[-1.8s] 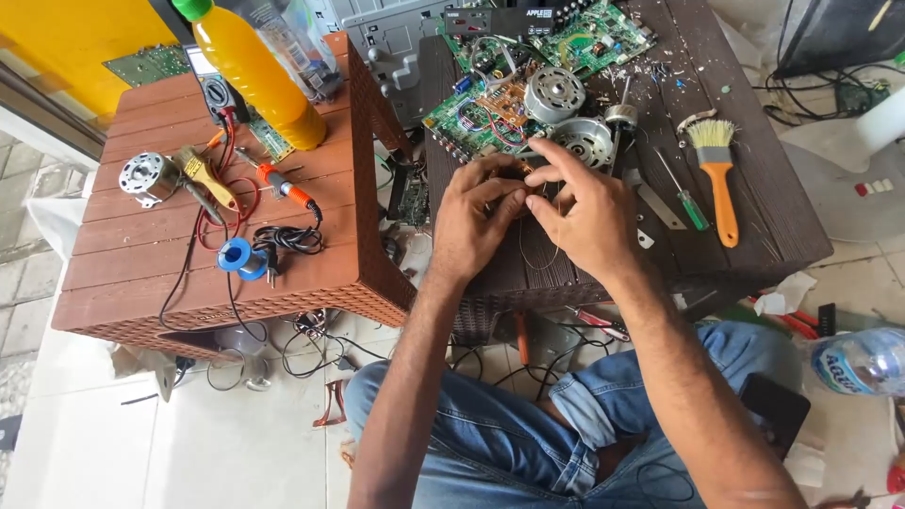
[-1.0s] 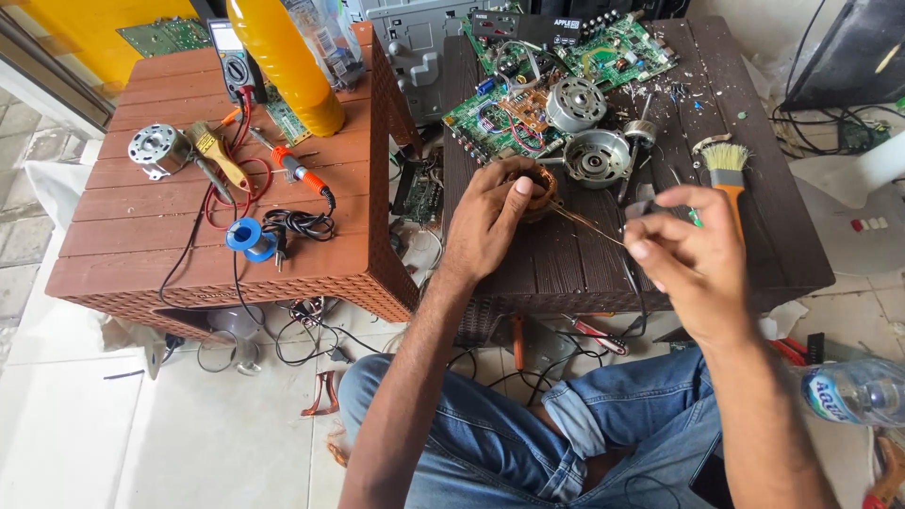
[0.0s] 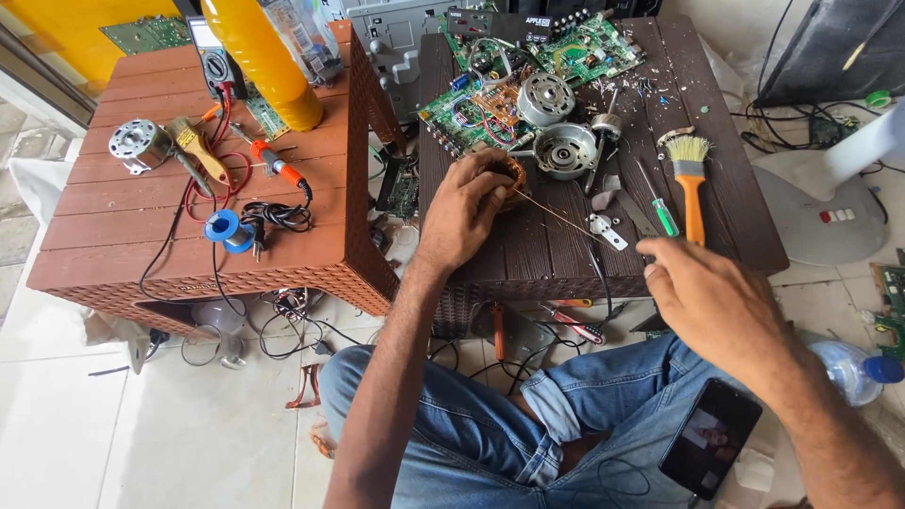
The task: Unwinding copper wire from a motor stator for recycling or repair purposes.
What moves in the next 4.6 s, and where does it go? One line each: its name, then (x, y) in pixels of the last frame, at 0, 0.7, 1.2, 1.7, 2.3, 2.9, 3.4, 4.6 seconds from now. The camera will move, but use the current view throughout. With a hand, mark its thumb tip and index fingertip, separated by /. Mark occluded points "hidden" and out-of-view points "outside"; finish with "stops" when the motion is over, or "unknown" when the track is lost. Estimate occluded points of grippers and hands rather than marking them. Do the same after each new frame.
copper-wound motor stator: (503, 180) (519, 190) (527, 190) (536, 177) (530, 174) (534, 174) (538, 185) (541, 188)
strand of copper wire: (568, 223) (597, 172) (609, 196) (625, 213) (643, 235) (687, 251) (658, 188) (579, 266)
left hand: (503, 194)/(510, 188) (500, 198)/(508, 196) (510, 196)/(514, 195) (519, 183)/(529, 178) (525, 185)/(523, 181) (534, 187)/(527, 179) (532, 205)/(537, 194) (532, 210)/(534, 199)
right hand: (656, 272)/(648, 247) (665, 128)/(656, 119) (705, 221)/(693, 213) (708, 253)/(686, 253) (707, 283)/(692, 284) (788, 314)/(790, 303) (742, 313)/(737, 285) (673, 288)/(675, 272)

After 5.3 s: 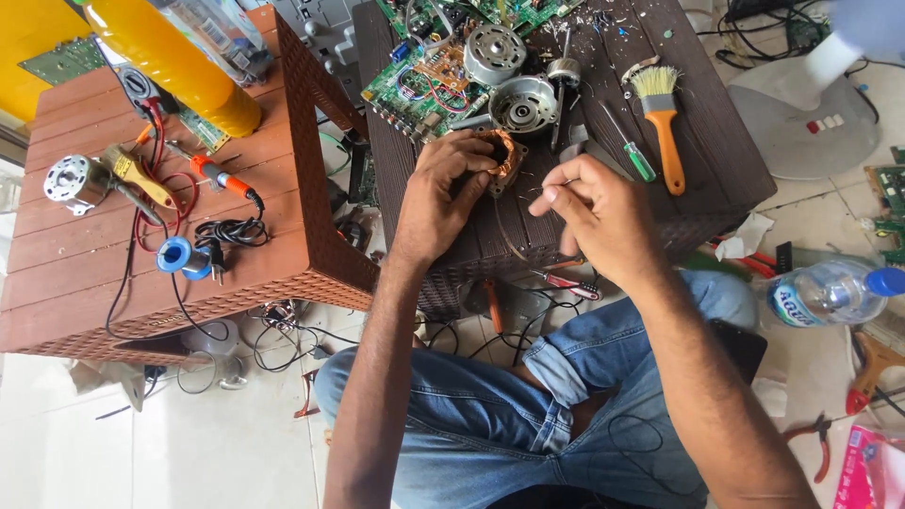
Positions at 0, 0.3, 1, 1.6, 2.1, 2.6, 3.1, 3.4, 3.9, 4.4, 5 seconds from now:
strand of copper wire: (515, 250) (520, 262) (476, 248) (468, 248) (476, 249) (471, 253) (461, 253) (453, 247) (448, 242) (468, 248) (467, 249)
right hand: (553, 193)/(548, 186) (561, 191)/(560, 191) (517, 183)/(526, 187) (510, 186)/(513, 189) (543, 191)/(551, 200) (531, 194)/(535, 204) (511, 192)/(515, 193) (518, 186)/(514, 185) (527, 182)/(521, 186) stops

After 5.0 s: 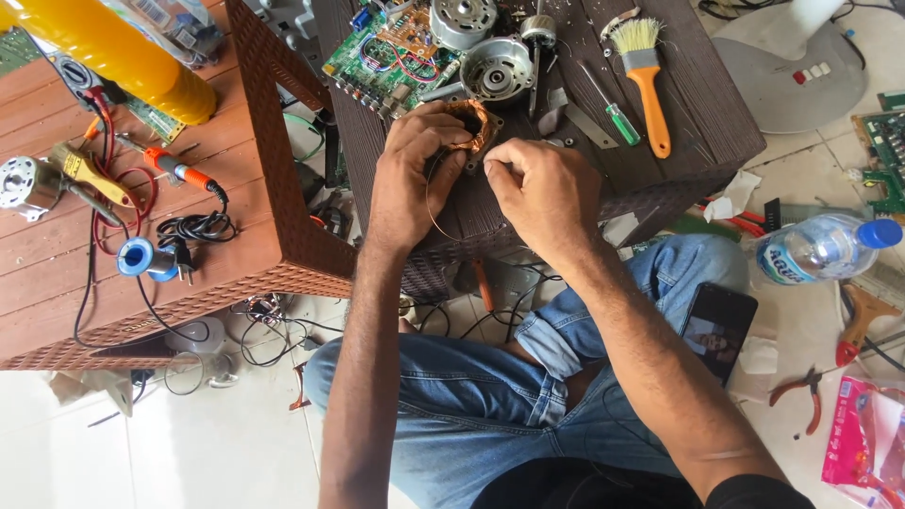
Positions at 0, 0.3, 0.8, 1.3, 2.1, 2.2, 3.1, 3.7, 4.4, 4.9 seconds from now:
strand of copper wire: (441, 232) (442, 217) (436, 225) (416, 226) (413, 227) (412, 228) (415, 229) (423, 232) (453, 221) (455, 208)
left hand: (466, 153)/(471, 138) (467, 153)/(469, 137) (461, 152)/(464, 129) (464, 158)/(469, 130) (454, 157)/(459, 138) (459, 157)/(460, 138) (466, 148)/(468, 133) (459, 149)/(466, 136) (443, 153)/(461, 135) (451, 154)/(459, 142)
right hand: (498, 164)/(489, 159) (494, 161)/(484, 155) (488, 155)/(480, 151) (481, 150)/(478, 147) (467, 157)/(475, 158) (469, 158)/(477, 159) (479, 150)/(480, 165) (478, 157)/(483, 153) (491, 173)/(495, 171) (513, 163)/(497, 150)

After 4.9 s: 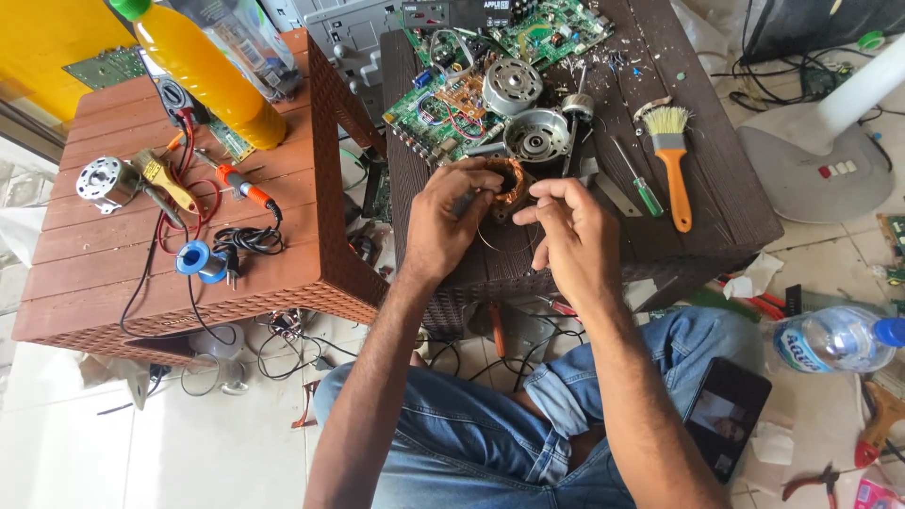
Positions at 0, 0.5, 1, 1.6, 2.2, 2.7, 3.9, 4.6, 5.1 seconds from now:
copper-wound motor stator: (505, 185) (494, 184) (483, 180) (484, 183) (501, 175) stops
strand of copper wire: (488, 242) (502, 242) (500, 244) (495, 250) (508, 211) (518, 245) (519, 250) (544, 205) (531, 221)
right hand: (545, 208)/(531, 196) (521, 204)/(512, 163) (508, 206)/(504, 157) (501, 198)/(502, 169) (513, 217)/(541, 175) (530, 330)/(498, 306) (485, 337)/(491, 353) (602, 250)/(584, 250) (541, 270)/(519, 275)

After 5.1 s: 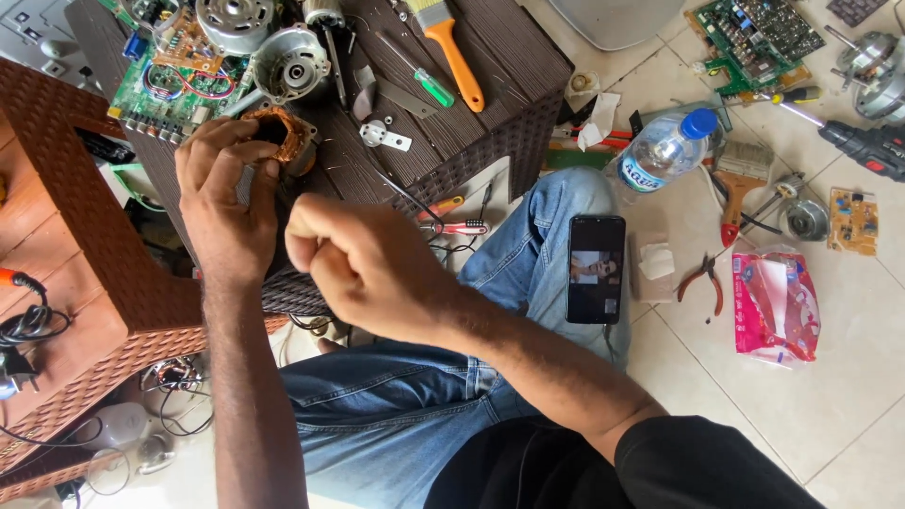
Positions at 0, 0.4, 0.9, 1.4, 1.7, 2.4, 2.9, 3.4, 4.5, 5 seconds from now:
copper-wound motor stator: (281, 140) (276, 153) (279, 163) (274, 165) (270, 164) (277, 166) (283, 169) stops
strand of copper wire: (287, 198) (320, 244) (307, 103) (364, 208) (356, 237) (359, 246) (389, 203) (404, 196) (401, 179) (395, 182)
left hand: (273, 155)/(272, 152) (280, 173)/(276, 167) (282, 184)/(286, 174) (277, 191)/(278, 175) (261, 190)/(269, 174) (254, 185)/(266, 174) (265, 186)/(267, 163) (284, 188)/(280, 177) (294, 193)/(298, 189) (283, 185)/(295, 188)
right hand: (332, 246)/(303, 266) (382, 302)/(374, 328) (375, 22)/outside (454, 233)/(431, 224) (435, 288)/(408, 280) (437, 279)/(414, 276) (498, 232)/(479, 228) (517, 216)/(502, 212) (515, 197)/(510, 187) (506, 194)/(501, 186)

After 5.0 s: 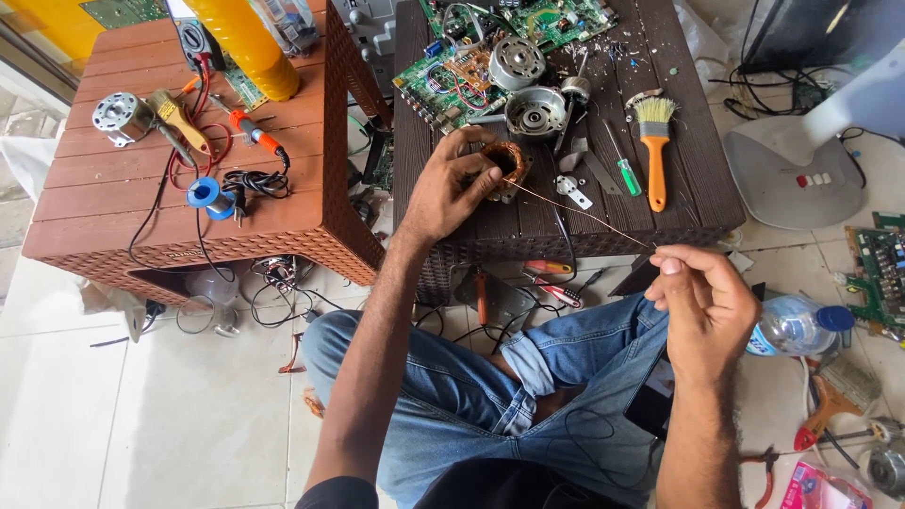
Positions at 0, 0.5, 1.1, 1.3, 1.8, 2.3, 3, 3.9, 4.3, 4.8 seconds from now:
strand of copper wire: (583, 213) (573, 170) (546, 145) (548, 146) (543, 146) (522, 177) (529, 199) (521, 191) (525, 212) (518, 212)
right hand: (668, 265)/(666, 258) (594, 242)/(582, 237) (539, 193)/(527, 194) (541, 188)/(530, 190) (532, 186)/(520, 189) (523, 190)/(518, 177) (525, 191)/(531, 182) (523, 188)/(529, 169) (556, 199)/(549, 194) (527, 196)/(531, 172)

